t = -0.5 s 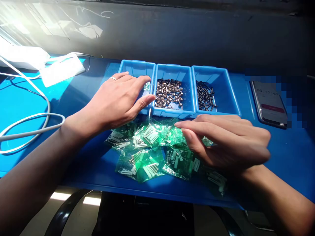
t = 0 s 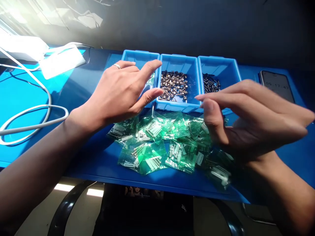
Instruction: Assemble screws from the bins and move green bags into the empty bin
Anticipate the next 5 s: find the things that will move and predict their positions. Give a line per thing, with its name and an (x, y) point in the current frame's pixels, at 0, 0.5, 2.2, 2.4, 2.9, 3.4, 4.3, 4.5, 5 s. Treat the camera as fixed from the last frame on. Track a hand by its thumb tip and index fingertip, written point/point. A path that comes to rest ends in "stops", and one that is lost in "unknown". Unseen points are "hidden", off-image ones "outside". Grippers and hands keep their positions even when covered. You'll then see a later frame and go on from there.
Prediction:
green plastic bag of screws: hidden hidden (198, 98) (192, 100) (187, 100) (187, 96) (139, 70) (143, 80) (143, 80)
left hand: (162, 95)/(161, 63) (161, 109)/(170, 85) (160, 116)/(198, 90) (175, 115)/(192, 97) (173, 119)/(227, 84) (163, 107)/(189, 74) (138, 69)/(139, 48) (145, 77)/(146, 62) (152, 87)/(155, 71)
right hand: (204, 108)/(201, 98) (191, 108)/(192, 103) (224, 101)/(213, 83) (218, 103)/(218, 86) (209, 105)/(209, 92) (213, 110)/(211, 94) (217, 96)/(208, 91) (208, 103)/(203, 96) (181, 138)/(169, 132)

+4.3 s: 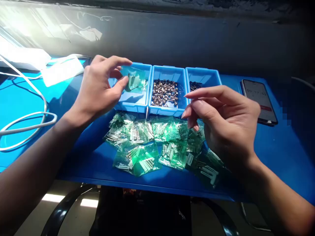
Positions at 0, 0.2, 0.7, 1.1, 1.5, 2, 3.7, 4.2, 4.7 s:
green plastic bag of screws: (133, 79) (136, 88) (136, 88) (136, 88) (136, 88) (136, 88) (136, 88) (136, 88) hidden
green plastic bag of screws: (146, 160) (146, 160) (146, 160) (146, 160) (139, 161) (158, 127) (189, 98) (134, 78) (137, 90)
left hand: (131, 79)/(133, 61) (138, 85)/(139, 72) (144, 94)/(147, 80) (146, 95)/(149, 79) (143, 92)/(151, 82) (144, 100)/(155, 75) unknown
right hand: (195, 102)/(188, 97) (189, 107)/(183, 102) (169, 138)/(159, 133) (160, 155)/(143, 145) (156, 167)/(137, 157) (168, 138)/(160, 124) (201, 108)/(196, 94) (200, 105)/(193, 94) (188, 118)/(179, 108)

